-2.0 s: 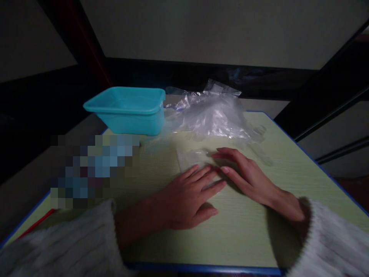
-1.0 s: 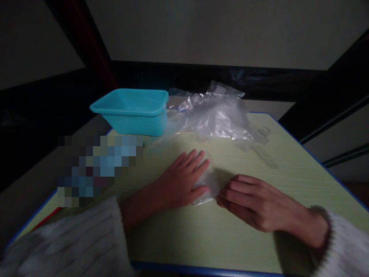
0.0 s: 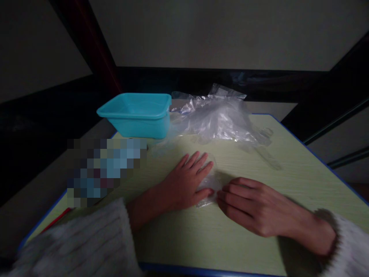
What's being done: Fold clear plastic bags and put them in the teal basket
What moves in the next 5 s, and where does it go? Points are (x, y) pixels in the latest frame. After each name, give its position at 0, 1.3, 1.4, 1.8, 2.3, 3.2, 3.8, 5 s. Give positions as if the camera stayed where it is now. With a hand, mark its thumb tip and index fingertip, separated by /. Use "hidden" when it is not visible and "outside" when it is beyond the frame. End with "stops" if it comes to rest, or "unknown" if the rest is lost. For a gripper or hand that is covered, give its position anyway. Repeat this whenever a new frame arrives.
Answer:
clear plastic bag: (206, 182) (208, 179) (208, 177) (205, 175) (206, 174) (206, 174) (209, 174) (214, 170)
left hand: (210, 192)/(212, 165) (212, 191)/(212, 163) (212, 195)/(209, 169) (210, 206)/(203, 182) (199, 193)/(204, 182) (201, 194)/(206, 183) (199, 195)/(208, 187) (197, 171)/(198, 159)
right hand: (226, 209)/(224, 210) (228, 204)/(223, 206) (228, 202)/(224, 204) (229, 197)/(220, 197) (224, 198)/(218, 196) (222, 196)/(209, 187) (226, 192)/(219, 191) (219, 158)/(224, 169)

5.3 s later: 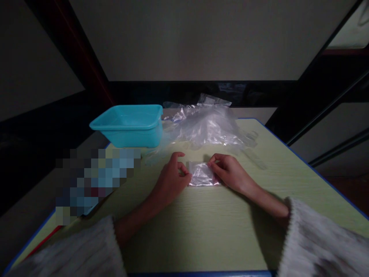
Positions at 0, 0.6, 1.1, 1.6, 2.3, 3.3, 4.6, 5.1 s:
left hand: (188, 175)/(185, 157) (186, 175)/(181, 152) (187, 174)/(180, 151) (182, 170)/(181, 153) (199, 191)/(200, 170) (201, 194)/(198, 171) (196, 191)/(200, 171) (192, 183)/(199, 174)
right hand: (208, 163)/(210, 170) (208, 168)/(204, 168) (189, 203)/(190, 170) (189, 206)/(186, 173) (193, 205)/(194, 168) (199, 208)/(197, 168) (198, 188)/(194, 184) (200, 182)/(197, 182)

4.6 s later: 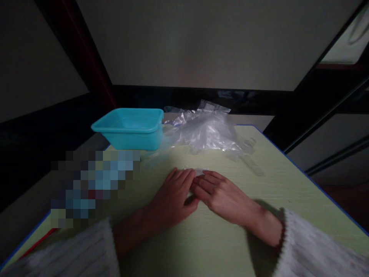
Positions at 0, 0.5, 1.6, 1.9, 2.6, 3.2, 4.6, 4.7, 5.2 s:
clear plastic bag: (197, 175) (195, 177) (199, 178) (201, 177) (200, 176) (201, 173) (186, 137) (178, 133) (159, 114)
left hand: (194, 196)/(198, 176) (190, 188)/(197, 178) (195, 175)/(191, 177) (190, 174)/(184, 159) (190, 178)/(192, 165) (189, 176)/(189, 156) (161, 147)/(159, 143) (154, 144)/(149, 140) (132, 134)/(128, 134)
right hand: (196, 193)/(191, 189) (197, 186)/(195, 186) (200, 176)/(197, 168) (201, 176)/(198, 168) (201, 180)/(195, 166) (202, 179)/(198, 160) (189, 140)/(182, 124) (183, 136)/(174, 122) (161, 113)/(153, 101)

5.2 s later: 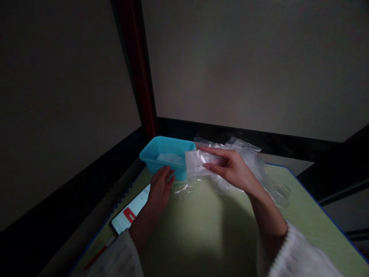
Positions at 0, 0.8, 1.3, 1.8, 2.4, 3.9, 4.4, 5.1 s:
clear plastic bag: (201, 164) (202, 163) (218, 153) (203, 162) (204, 167) (199, 163) (200, 165) (204, 162)
teal plastic basket: (168, 158) (170, 158) hidden hidden (195, 174) (194, 171) (195, 171) (198, 172)
right hand: (204, 166)/(196, 150) (204, 162)/(198, 149) (221, 154)/(216, 138) (210, 161)/(201, 156) (217, 163)/(209, 161) (190, 169)/(194, 159) (198, 180)/(192, 170) (199, 174)/(187, 164)

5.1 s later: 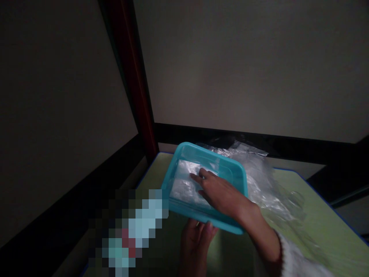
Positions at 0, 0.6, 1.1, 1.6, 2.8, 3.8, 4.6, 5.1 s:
clear plastic bag: (209, 172) (206, 174) (206, 174) (186, 162) (176, 167) stops
teal plastic basket: (205, 187) (202, 186) (200, 184) (177, 165) (165, 166) stops
clear plastic bag: hidden hidden hidden hidden hidden (244, 182) (228, 215) (223, 257)
left hand: (210, 220)/(209, 210) (207, 216)/(206, 203) (205, 213)/(205, 201) (184, 190)/(181, 185) (169, 177)/(167, 183) (205, 215)/(210, 211) (210, 205)/(222, 216) unknown
right hand: (204, 187)/(190, 175) (205, 192)/(198, 179) (206, 191)/(198, 187) (221, 171)/(212, 168) (215, 185)/(210, 185) (240, 188)/(240, 172) (242, 271)/(223, 246) outside

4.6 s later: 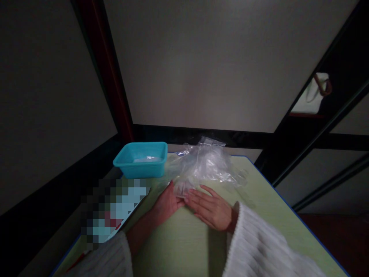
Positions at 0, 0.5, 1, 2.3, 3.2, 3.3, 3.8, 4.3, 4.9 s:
clear plastic bag: (189, 183) (186, 212) (185, 221) (191, 217) (195, 214) (194, 215) (194, 221) (189, 220) (192, 224)
right hand: (195, 212)/(184, 201) (190, 248)/(190, 250) (192, 264)/(177, 255) (212, 198)/(201, 203) (224, 211)/(224, 198) (218, 205)/(221, 193) (218, 195)/(222, 191) (205, 209)/(198, 210) (213, 199)/(207, 198)

